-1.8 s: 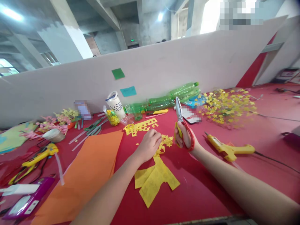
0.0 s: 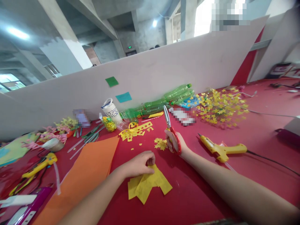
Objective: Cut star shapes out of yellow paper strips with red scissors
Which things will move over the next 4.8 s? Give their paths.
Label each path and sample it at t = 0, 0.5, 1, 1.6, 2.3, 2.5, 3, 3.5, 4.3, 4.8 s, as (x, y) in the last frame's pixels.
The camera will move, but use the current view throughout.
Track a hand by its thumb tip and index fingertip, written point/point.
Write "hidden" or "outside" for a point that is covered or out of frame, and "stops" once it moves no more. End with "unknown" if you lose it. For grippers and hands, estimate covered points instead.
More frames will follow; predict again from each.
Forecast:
red-handled scissors: (171, 130) (171, 130) (159, 140) (165, 134) (162, 138) (162, 139) (160, 142) (157, 145) (156, 150) (156, 150)
yellow paper strip: (147, 184) (149, 169) (152, 153) (153, 147) (150, 154) (148, 152) (149, 154) (132, 144) (129, 144) (129, 144)
left hand: (153, 173)/(153, 166) (150, 157)/(153, 151) (150, 140)/(148, 137) (148, 141)/(152, 138) (152, 148)/(154, 146) (152, 148)/(155, 145) (153, 148)/(157, 149) (135, 138)/(136, 139) stops
right hand: (165, 130)/(167, 138) (164, 131)/(168, 139) (155, 149)/(160, 150) (159, 144)/(164, 150) (156, 147)/(160, 150) (156, 148)/(160, 151) (158, 151)/(161, 153) (152, 154)/(163, 156) (153, 157)/(162, 162) (152, 157)/(162, 161)

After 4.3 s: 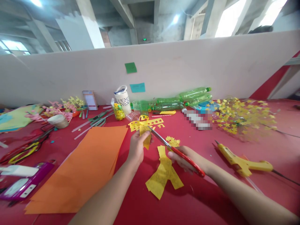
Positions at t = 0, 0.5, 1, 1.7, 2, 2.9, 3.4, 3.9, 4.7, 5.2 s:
red-handled scissors: (172, 149) (172, 148) (173, 149) (173, 147) (173, 147) (172, 148) (173, 145) (178, 138) (178, 140) (172, 149)
yellow paper strip: (145, 136) (145, 136) (145, 136) (146, 136) (150, 139) (150, 139) (152, 146) (164, 158) (148, 132) (134, 126)
left hand: (150, 131)/(149, 132) (150, 131)/(149, 131) (150, 131)/(149, 132) (149, 130)/(149, 131) (151, 131)/(153, 130) (150, 132)/(152, 131) (156, 138)/(155, 142) (164, 141)/(166, 148) (156, 136)/(159, 142) (143, 129)/(144, 133)
right hand: (168, 156)/(177, 162) (168, 155)/(177, 162) (168, 155)/(178, 161) (168, 153)/(178, 161) (169, 150)/(176, 162) (168, 149)/(176, 164) (168, 148)/(176, 159) (172, 148)/(180, 156) (170, 147)/(178, 154) (166, 158)/(176, 163)

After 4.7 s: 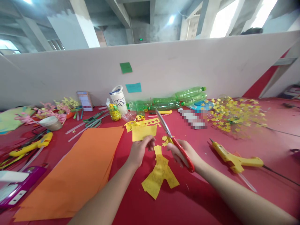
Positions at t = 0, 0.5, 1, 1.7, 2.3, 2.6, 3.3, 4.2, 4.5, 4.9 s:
red-handled scissors: (173, 139) (167, 149) stops
yellow paper strip: (144, 132) (129, 126) (131, 127) (133, 126) (133, 126) (133, 127) (132, 131) (135, 134) (135, 133) (133, 129)
left hand: (152, 136)/(155, 142) (138, 129)/(140, 134) (139, 130)/(141, 135) (140, 131)/(141, 136) (140, 131)/(141, 136) (140, 131)/(142, 137) (142, 131)/(145, 137) (144, 131)/(149, 139) (144, 131)/(148, 138) (141, 130)/(145, 135)
right hand: (165, 147)/(173, 153) (161, 158)/(171, 162) (162, 157)/(170, 164) (163, 154)/(172, 164) (163, 154)/(173, 165) (163, 155)/(173, 164) (163, 151)/(170, 164) (161, 150)/(166, 165) (159, 153)/(167, 166) (159, 153)/(168, 165)

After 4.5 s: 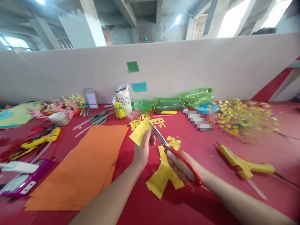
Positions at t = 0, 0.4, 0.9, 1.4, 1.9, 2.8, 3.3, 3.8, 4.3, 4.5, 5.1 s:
yellow paper strip: (140, 132) (139, 127) (140, 121) (142, 119) (145, 119) (146, 120) (147, 120) (143, 120) stops
left hand: (149, 130)/(154, 137) (147, 129)/(150, 134) (147, 127)/(149, 131) (143, 127)/(144, 132) (144, 128)/(145, 133) (145, 129)/(145, 134) (145, 129)/(144, 134) (146, 128)/(146, 133) stops
right hand: (165, 152)/(172, 166) (165, 153)/(173, 166) (165, 153)/(173, 166) (165, 154)/(175, 167) (168, 154)/(175, 168) (168, 153)/(176, 167) (168, 154)/(180, 168) (168, 154)/(176, 167) (167, 153)/(173, 167) (166, 153)/(174, 166) (166, 154)/(177, 167)

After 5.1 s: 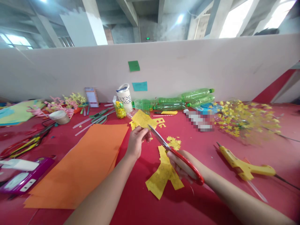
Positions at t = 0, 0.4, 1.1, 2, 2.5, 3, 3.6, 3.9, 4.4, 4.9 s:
yellow paper strip: (143, 120) (150, 118) (153, 122) (155, 126) (155, 127) (155, 127) (155, 125) (154, 122) (156, 124) (156, 126)

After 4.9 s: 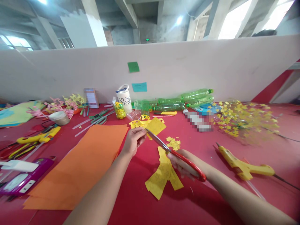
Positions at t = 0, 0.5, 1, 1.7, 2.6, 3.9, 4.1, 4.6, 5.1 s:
yellow paper strip: (156, 126) (151, 121) (152, 122) (156, 129) (157, 131) (155, 135) (154, 135) (152, 137) (152, 137)
left hand: (146, 130)/(144, 138) (148, 130)/(148, 138) (148, 131)/(149, 138) (144, 128)/(145, 132) (145, 127)/(145, 132) (146, 128)/(147, 132) (146, 128)/(147, 133) (144, 129)/(144, 135) (144, 130)/(143, 136)

